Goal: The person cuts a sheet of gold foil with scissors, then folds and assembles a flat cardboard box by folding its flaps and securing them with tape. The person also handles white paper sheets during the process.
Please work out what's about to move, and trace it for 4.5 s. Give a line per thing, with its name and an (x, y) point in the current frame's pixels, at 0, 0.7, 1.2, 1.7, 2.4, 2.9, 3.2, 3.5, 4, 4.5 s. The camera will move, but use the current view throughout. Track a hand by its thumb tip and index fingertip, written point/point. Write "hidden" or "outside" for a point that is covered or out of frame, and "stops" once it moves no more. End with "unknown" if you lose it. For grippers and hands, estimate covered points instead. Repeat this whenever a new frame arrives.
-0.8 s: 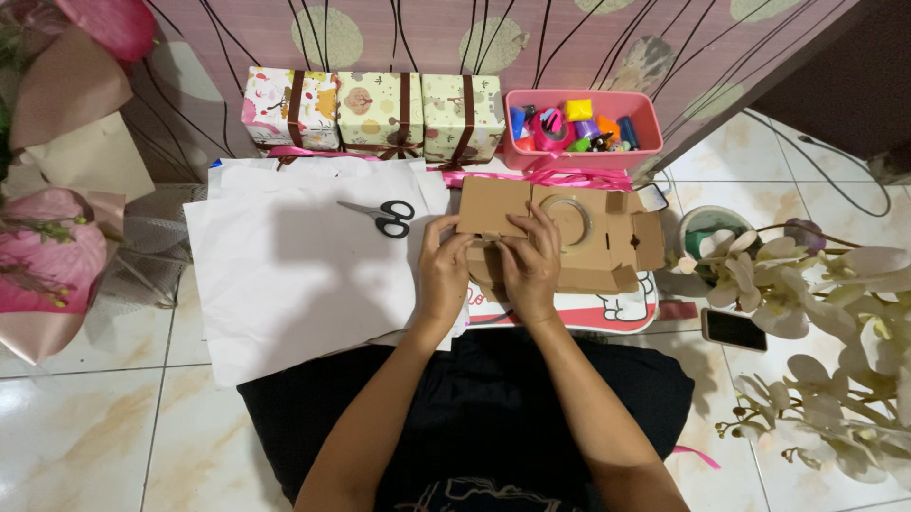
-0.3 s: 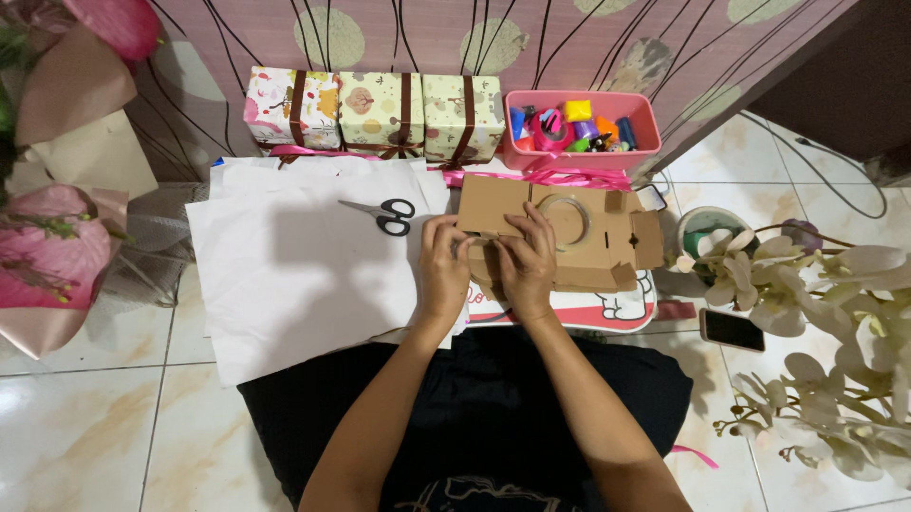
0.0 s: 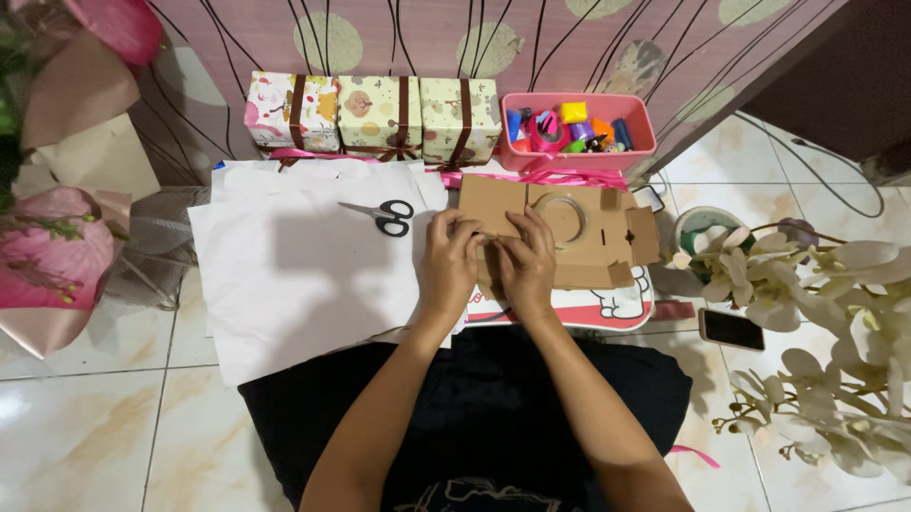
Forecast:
left hand: (478, 237)/(477, 225) (480, 238)/(479, 230) (480, 239)/(478, 233) (478, 239)/(476, 227) (474, 233)/(464, 213) (475, 231)/(464, 201) (478, 229)/(467, 201) (479, 232)/(474, 201) (476, 231)/(468, 212) (476, 229)/(471, 213)
right hand: (499, 244)/(501, 242) (509, 251)/(502, 242) (501, 237)/(500, 226) (500, 236)/(499, 226) (496, 237)/(500, 224) (499, 230)/(508, 222) (499, 231)/(505, 219) (500, 229)/(505, 214) (506, 234)/(507, 224) (515, 238)/(515, 225)

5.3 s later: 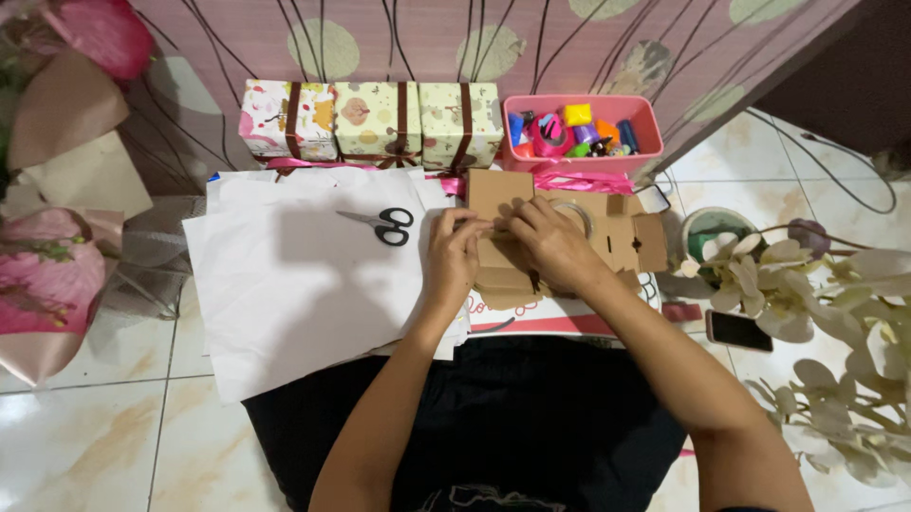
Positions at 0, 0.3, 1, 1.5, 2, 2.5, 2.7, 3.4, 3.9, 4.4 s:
small brown cardboard box: (498, 205) (496, 205) (488, 192) (490, 194) (490, 206) (494, 211) (495, 212) (492, 215) (493, 220) (495, 226)
left hand: (476, 236)/(486, 225) (476, 235)/(486, 227) (484, 234)/(482, 221) (485, 235)/(472, 184) (491, 252)/(466, 199) (493, 255)/(470, 200) (494, 256)/(471, 198) (489, 252)/(467, 203) (489, 252)/(468, 206) (491, 262)/(475, 212)
right hand: (520, 246)/(509, 228) (517, 229)/(518, 219) (514, 244)/(516, 214) (516, 238)/(517, 214) (530, 233)/(524, 226) (524, 225)/(529, 223) (524, 225)/(530, 224) (543, 243)/(524, 221) (525, 237)/(516, 225) (516, 241)/(512, 234)

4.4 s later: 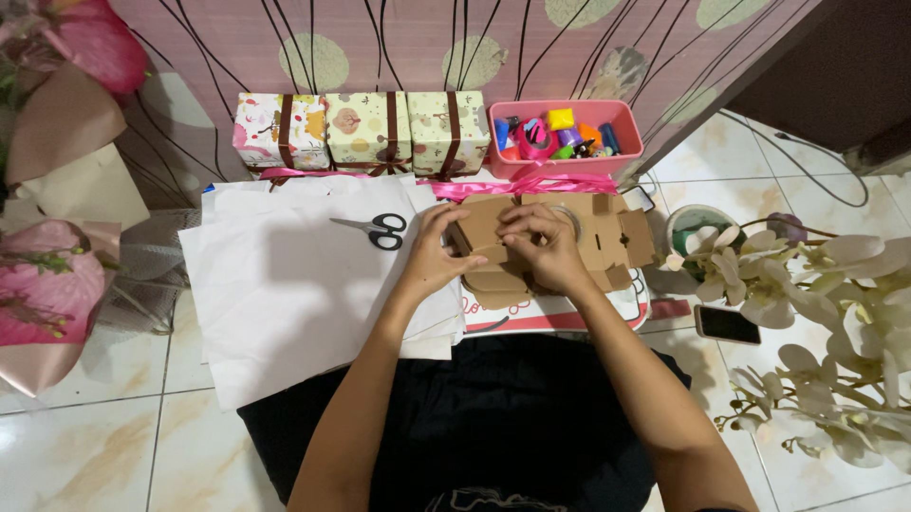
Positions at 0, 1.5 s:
small brown cardboard box: (485, 226) (495, 242)
left hand: (483, 262)/(466, 214) (486, 244)/(446, 205)
right hand: (506, 240)/(502, 233) (519, 252)/(541, 210)

